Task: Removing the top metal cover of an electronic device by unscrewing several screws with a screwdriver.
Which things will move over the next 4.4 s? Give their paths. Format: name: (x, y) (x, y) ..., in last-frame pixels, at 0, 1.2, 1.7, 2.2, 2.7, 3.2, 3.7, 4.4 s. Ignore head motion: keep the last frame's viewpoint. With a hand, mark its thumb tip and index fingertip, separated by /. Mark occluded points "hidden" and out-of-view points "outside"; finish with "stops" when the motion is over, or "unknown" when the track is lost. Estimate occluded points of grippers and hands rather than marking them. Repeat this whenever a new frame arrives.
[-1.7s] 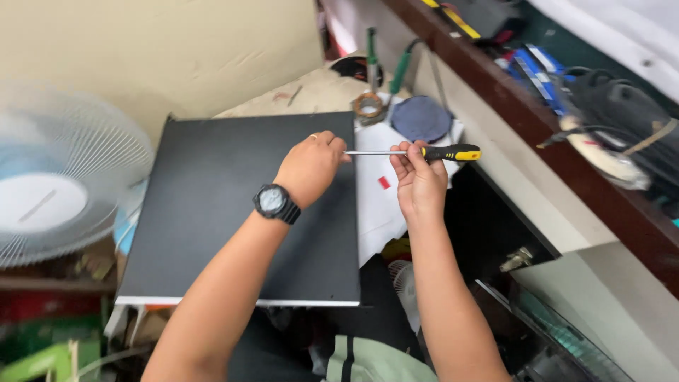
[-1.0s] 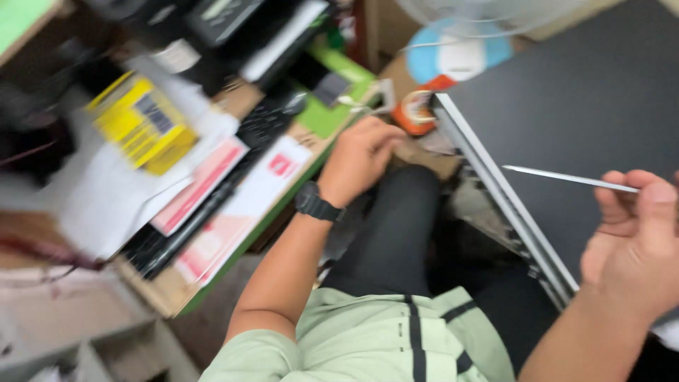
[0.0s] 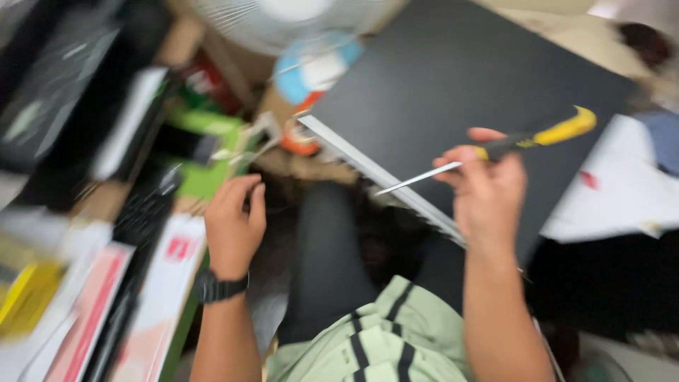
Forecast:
yellow and black screwdriver: (493, 151) (619, 65) (623, 57) (624, 59) (549, 27) outside outside (505, 120)
left hand: (259, 187)/(261, 180) (464, 178)/(461, 155) (463, 174)/(461, 165) (460, 178)/(454, 165) (457, 172)/(455, 167) (414, 151)/(413, 142) (415, 146)/(416, 136) (428, 154)/(422, 122)
right hand: (463, 150)/(477, 133) (595, 83)/(608, 76) (595, 75)/(617, 69) (597, 70)/(616, 76) (539, 45)/(555, 43) outside/(460, 6) outside (504, 140)/(493, 117)

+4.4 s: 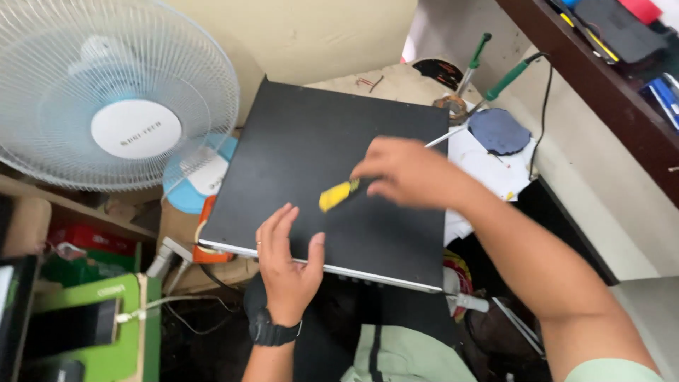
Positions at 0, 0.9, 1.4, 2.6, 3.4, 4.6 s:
yellow and black screwdriver: (359, 184) outside outside outside hidden hidden
left hand: (316, 234)/(296, 211) outside outside outside (400, 283)/(388, 251) (439, 279)/(422, 258)
right hand: (372, 191)/(354, 177) (223, 381)/(204, 381) (234, 362)/(218, 362) (255, 361)/(241, 355) (454, 219)/(449, 209) (350, 108)/(362, 105)

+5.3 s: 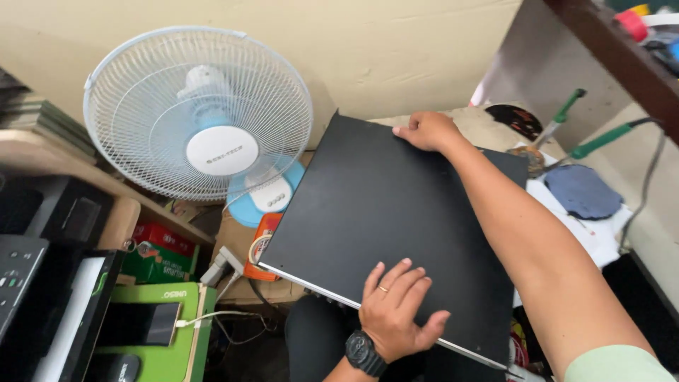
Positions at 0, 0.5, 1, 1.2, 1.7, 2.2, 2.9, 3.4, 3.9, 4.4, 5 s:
black metal-cased electronic device: (398, 225) (398, 225) (398, 225) (398, 225) (398, 225) (394, 199) (417, 206) (433, 217) (449, 219) (434, 232) (424, 227)
left hand: (446, 312)/(431, 283) (443, 319)/(430, 280) (442, 318)/(434, 278) (446, 316)/(437, 281) (313, 251)/(310, 240) (264, 221)/(272, 217) (284, 232)/(288, 208) (325, 288)/(315, 258) (349, 308)/(340, 275) (344, 314)/(340, 278) (341, 317)/(340, 278)
right hand: (394, 128)/(414, 136) (370, 113)/(390, 130) (376, 110)/(400, 123) (381, 114)/(400, 129) (456, 174)/(460, 156) (515, 297)/(497, 278) (536, 278)/(535, 245) (570, 276)/(557, 243) (568, 242)/(575, 217) (361, 170)/(350, 152) (350, 148)/(347, 143)

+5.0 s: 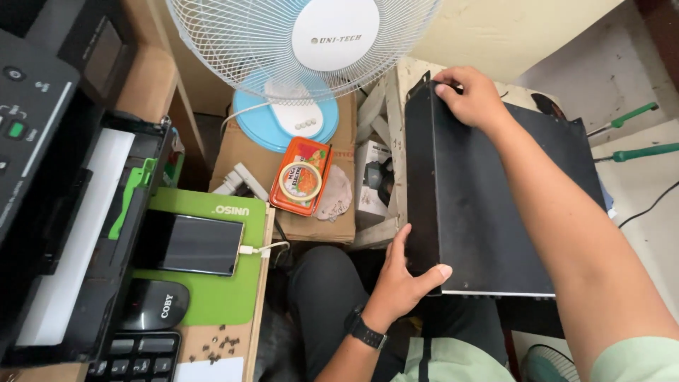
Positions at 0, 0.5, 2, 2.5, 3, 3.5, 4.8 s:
yellow and black screwdriver: hidden hidden outside outside outside (412, 144) (344, 146)
left hand: (444, 268)/(409, 227) (443, 269)/(406, 226) outside outside outside/(409, 381) (362, 217)/(334, 203) (413, 154)/(419, 153)
right hand: (440, 88)/(434, 80) (426, 82)/(437, 85) (405, 291)/(395, 277) (404, 311)/(395, 304) (437, 381)/outside (411, 163)/(370, 144) (324, 143)/(298, 124)

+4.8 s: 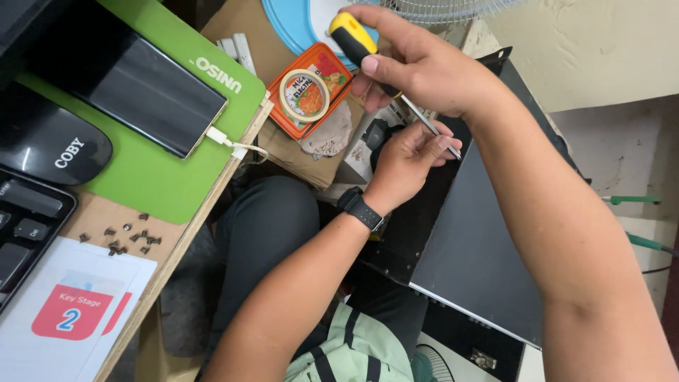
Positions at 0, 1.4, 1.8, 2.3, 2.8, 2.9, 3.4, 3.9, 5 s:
yellow and black screwdriver: (384, 81) (391, 70) (392, 96) (396, 90) (397, 86) (390, 93) (392, 90) (391, 95) (392, 106)
left hand: (444, 134)/(449, 136) (452, 138)/(448, 144) (452, 137)/(459, 117) (436, 138)/(421, 149) (444, 146)/(441, 139) (445, 145)/(443, 132) (438, 147)/(435, 153) (447, 151)/(449, 136) (438, 154)/(440, 141)
right hand: (365, 62)/(342, 19) (335, 62)/(329, 27) (348, 39)/(320, 38) (397, 117)/(393, 90) (406, 113)/(409, 95) (398, 119)/(409, 107) (428, 112)/(420, 116) (421, 123)/(412, 118) (420, 134)/(414, 124)

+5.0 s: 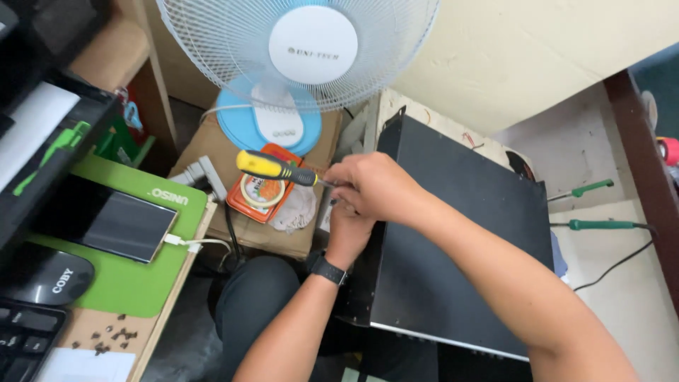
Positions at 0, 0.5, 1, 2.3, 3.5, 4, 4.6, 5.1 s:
yellow and black screwdriver: (308, 177) (307, 184) (306, 177) (156, 298) (183, 321) outside outside outside
left hand: (377, 201)/(376, 189) (372, 201)/(373, 188) (366, 200)/(368, 187) outside (98, 378)/(83, 358) outside outside outside
right hand: (336, 191)/(330, 185) (337, 193)/(332, 190) (340, 188)/(326, 188) (135, 377)/(130, 355) (207, 347)/(200, 347) (342, 339)/(326, 357) outside outside

